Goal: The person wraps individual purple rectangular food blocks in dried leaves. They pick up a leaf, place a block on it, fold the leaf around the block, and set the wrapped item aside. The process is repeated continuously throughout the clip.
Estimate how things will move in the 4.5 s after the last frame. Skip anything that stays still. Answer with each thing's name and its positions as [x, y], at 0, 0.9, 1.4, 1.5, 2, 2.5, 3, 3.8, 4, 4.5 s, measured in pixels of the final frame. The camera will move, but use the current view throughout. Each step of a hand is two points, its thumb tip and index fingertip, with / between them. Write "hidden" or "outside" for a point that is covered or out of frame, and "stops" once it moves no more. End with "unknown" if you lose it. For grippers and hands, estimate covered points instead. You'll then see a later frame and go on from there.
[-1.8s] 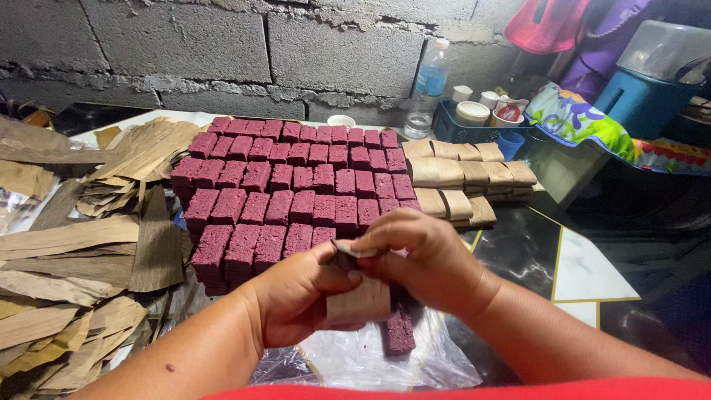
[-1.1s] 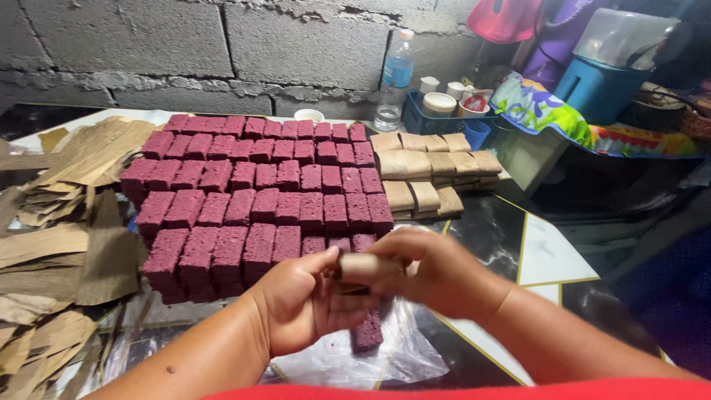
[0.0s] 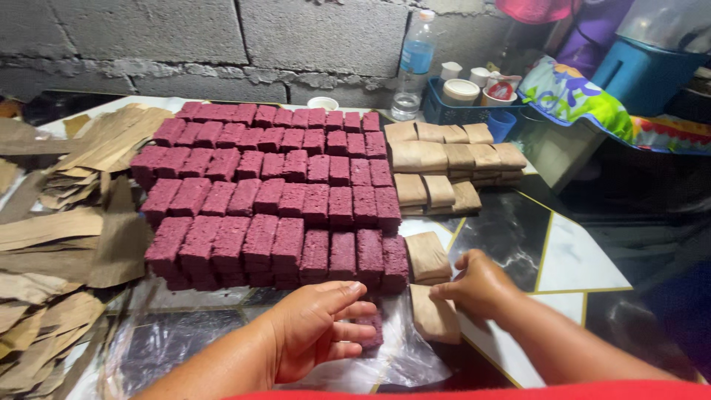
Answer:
smooth tan dried leaf strip: hidden hidden [79, 248] [111, 277] [250, 232] [275, 300] [285, 308] [281, 321] [259, 300] [256, 286]
purple food block: [370, 328] [370, 328] [370, 328] [370, 328] [370, 328] [370, 328] [371, 309] [285, 275] [260, 254] [273, 255]
left hand: [359, 286]/[370, 293] [44, 319]/[3, 309] [80, 227]/[75, 232] [122, 211]/[126, 209] [284, 287]/[246, 238] [275, 281]/[288, 284] [277, 288]/[295, 282] [250, 229]/[308, 251] [209, 210]/[273, 225] [231, 228]/[309, 248]
right hand: [436, 292]/[460, 267] [262, 220]/[273, 196] [206, 256]/[214, 232] [162, 279]/[171, 242] [267, 237]/[269, 245] [360, 313]/[394, 325] [362, 321]/[389, 317] [269, 305]/[315, 235] [282, 392]/[266, 253] [296, 282]/[299, 263]

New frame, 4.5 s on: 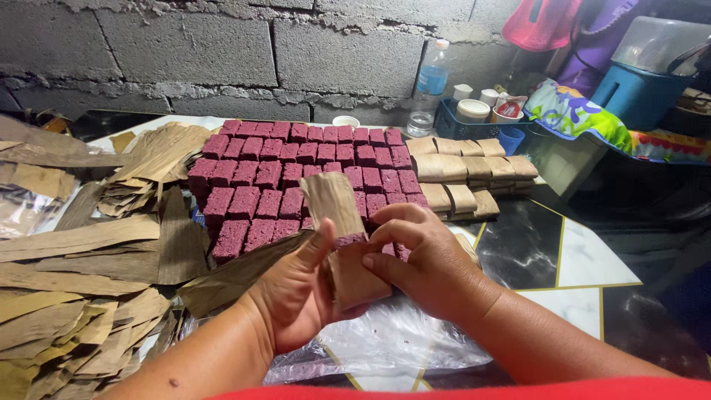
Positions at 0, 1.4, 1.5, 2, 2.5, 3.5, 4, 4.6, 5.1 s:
smooth tan dried leaf strip: [350, 261] [441, 258] [462, 258] [475, 301] stops
wrinkled dried leaf strip: [233, 279] [233, 279] [233, 279] [233, 279] [216, 284] [318, 277] [319, 286] [343, 301] [351, 300]
left hand: [324, 216]/[376, 237] [394, 257]/[419, 278] [412, 271]/[424, 285] [443, 298]/[444, 304] [298, 255]/[289, 224] [286, 257]/[280, 208] [302, 246]/[318, 254] [330, 267]/[344, 274] [339, 266]/[352, 274]
right hand: [370, 264]/[372, 248] [452, 257]/[441, 246] [470, 248]/[463, 242] [475, 277]/[475, 281] [467, 246]/[482, 246] [322, 252]/[324, 248] [410, 243]/[426, 222] [429, 281]/[436, 234] [426, 277]/[438, 231]

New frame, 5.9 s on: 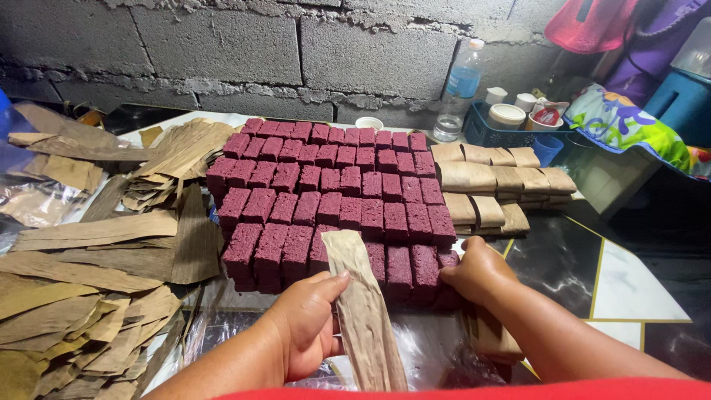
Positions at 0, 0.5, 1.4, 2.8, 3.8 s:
wrinkled dried leaf strip: [363, 311] [370, 306] [390, 296] [419, 289] [530, 265]
purple food block: [448, 263] [456, 258] [380, 255] [416, 270] hidden
left hand: [345, 274]/[361, 282] [348, 262]/[366, 270] [344, 207]/[395, 229] [413, 290]/[426, 253] [474, 292]/[473, 290]
right hand: [442, 273]/[470, 247] [452, 258]/[480, 238] [373, 275]/[402, 219] [411, 233]/[398, 224] [538, 251]/[533, 242]

